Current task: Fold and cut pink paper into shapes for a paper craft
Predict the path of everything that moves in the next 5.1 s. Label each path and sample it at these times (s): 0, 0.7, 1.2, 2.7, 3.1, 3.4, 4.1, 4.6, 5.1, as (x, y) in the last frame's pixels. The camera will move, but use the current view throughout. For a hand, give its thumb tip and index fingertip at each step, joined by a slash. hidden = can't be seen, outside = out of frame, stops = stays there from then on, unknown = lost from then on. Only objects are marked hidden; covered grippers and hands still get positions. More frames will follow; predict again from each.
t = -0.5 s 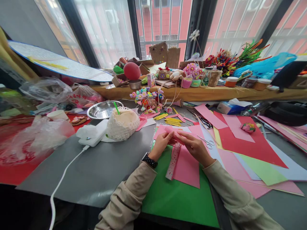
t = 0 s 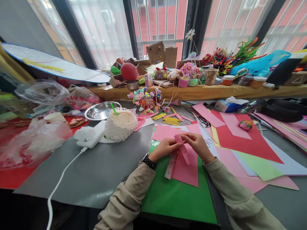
folded pink paper strip: (183, 148) (184, 150) (183, 150) (178, 140) (178, 140) (178, 140) (176, 138) (175, 138) (181, 146)
left hand: (183, 144)/(181, 148) (183, 146)/(183, 153) (183, 145)/(180, 150) (177, 136)/(177, 143) (177, 135)/(176, 142) (177, 136)/(176, 143) (176, 135)/(175, 140) (175, 134)/(174, 140) (181, 142)/(180, 145)
right hand: (183, 136)/(179, 136) (181, 139)/(180, 140) (182, 137)/(182, 139) (180, 140)/(179, 145) (179, 141)/(180, 146) (178, 142)/(181, 147) (179, 140)/(182, 147) (178, 142)/(182, 147) (181, 138)/(182, 142)

